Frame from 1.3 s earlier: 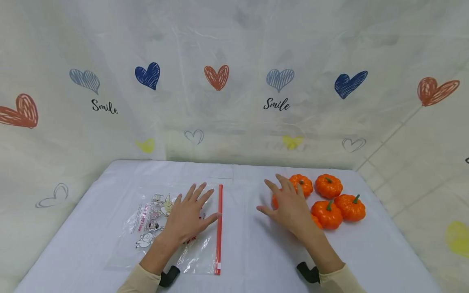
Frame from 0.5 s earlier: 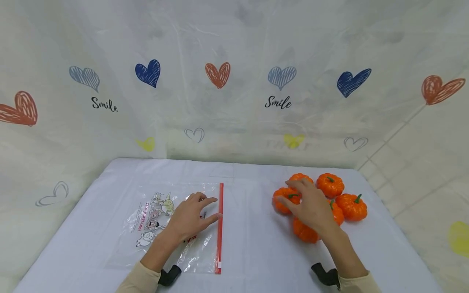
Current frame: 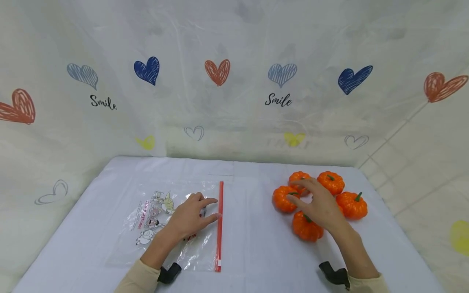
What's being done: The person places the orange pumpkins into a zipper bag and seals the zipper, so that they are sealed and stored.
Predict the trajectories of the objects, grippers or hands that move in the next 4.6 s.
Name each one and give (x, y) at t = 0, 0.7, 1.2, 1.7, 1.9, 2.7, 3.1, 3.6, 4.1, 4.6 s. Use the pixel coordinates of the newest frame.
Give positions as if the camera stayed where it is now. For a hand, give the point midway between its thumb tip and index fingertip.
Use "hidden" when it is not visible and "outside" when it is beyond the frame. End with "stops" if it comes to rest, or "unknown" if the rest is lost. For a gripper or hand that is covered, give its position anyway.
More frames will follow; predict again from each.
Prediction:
left hand: (224, 211) (226, 214) (228, 219) (228, 220) (228, 219) (224, 219) (224, 211) (228, 211) (228, 212) (226, 215)
right hand: (297, 193) (298, 194) (295, 196) (292, 195) (292, 196) (290, 195) (290, 195) (290, 195) (290, 195) (287, 190)

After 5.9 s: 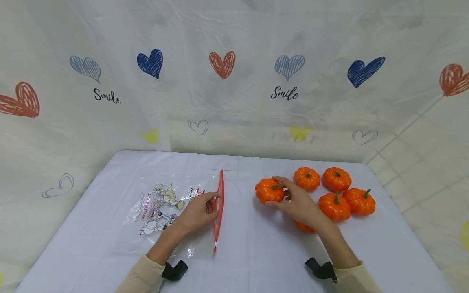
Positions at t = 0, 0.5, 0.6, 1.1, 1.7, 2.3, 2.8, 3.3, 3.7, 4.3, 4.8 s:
clear printed zipper bag with red seal: (171, 214) (171, 214) (171, 214) (172, 214) (173, 212) (174, 211) (174, 209) (175, 206) (175, 204) stops
small orange pumpkin: (270, 192) (263, 194) (261, 194) (253, 197) (242, 199) (236, 195) (234, 199) (233, 200) (230, 201) (227, 202) (224, 204)
left hand: (226, 206) (226, 207) (226, 207) (225, 203) (226, 204) (227, 204) (226, 202) (225, 199) (224, 197) (222, 197) (220, 199)
right hand: (277, 191) (270, 194) (268, 194) (259, 198) (249, 199) (242, 195) (240, 198) (240, 200) (238, 200) (235, 202) (232, 204)

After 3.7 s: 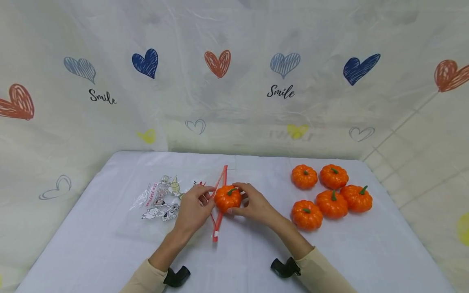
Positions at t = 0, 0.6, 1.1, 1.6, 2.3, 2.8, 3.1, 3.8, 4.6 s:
small orange pumpkin: (228, 199) (224, 201) (222, 203) (220, 202) (216, 199) (214, 198) (211, 197) (207, 196) (206, 196)
right hand: (236, 198) (233, 201) (230, 203) (230, 201) (229, 200) (228, 199) (225, 198) (221, 198) (227, 195)

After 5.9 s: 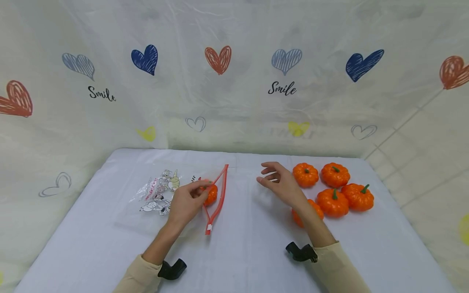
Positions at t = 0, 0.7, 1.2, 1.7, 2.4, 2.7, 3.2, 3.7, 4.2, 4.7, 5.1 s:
small orange pumpkin: (306, 175) (306, 175) (306, 175) (306, 175) (306, 175) (306, 175) (303, 176) (294, 178) (289, 174) (285, 174) (282, 176)
right hand: (265, 172) (283, 166) (294, 165) (303, 165) (315, 166) (316, 168) (313, 172) (302, 176) (298, 173) (294, 173) (291, 176)

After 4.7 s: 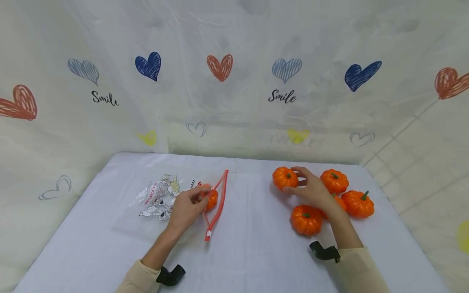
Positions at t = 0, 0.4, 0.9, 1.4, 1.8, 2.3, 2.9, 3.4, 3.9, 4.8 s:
small orange pumpkin: (285, 179) (282, 181) (276, 183) (271, 186) (265, 189) (259, 191) (253, 193) (247, 196) (240, 198) (230, 202)
right hand: (294, 179) (291, 181) (284, 183) (279, 186) (273, 190) (266, 191) (260, 195) (254, 198) (249, 200) (239, 204)

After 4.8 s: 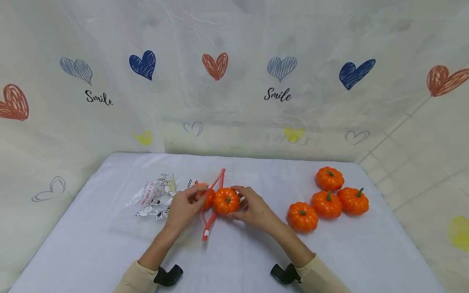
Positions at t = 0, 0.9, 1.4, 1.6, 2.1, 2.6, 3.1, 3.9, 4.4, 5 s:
small orange pumpkin: (204, 198) (197, 194) (194, 192) (193, 192) (190, 192) (188, 192) (184, 192) (180, 191) (177, 190) (174, 188)
small orange pumpkin: (226, 201) (221, 199) (220, 200) (219, 200) (217, 199) (214, 199) (211, 200) (208, 200) (205, 201) (203, 200)
right hand: (235, 203) (234, 202) (231, 202) (230, 202) (228, 200) (228, 201) (225, 201) (222, 202) (218, 203) (216, 203)

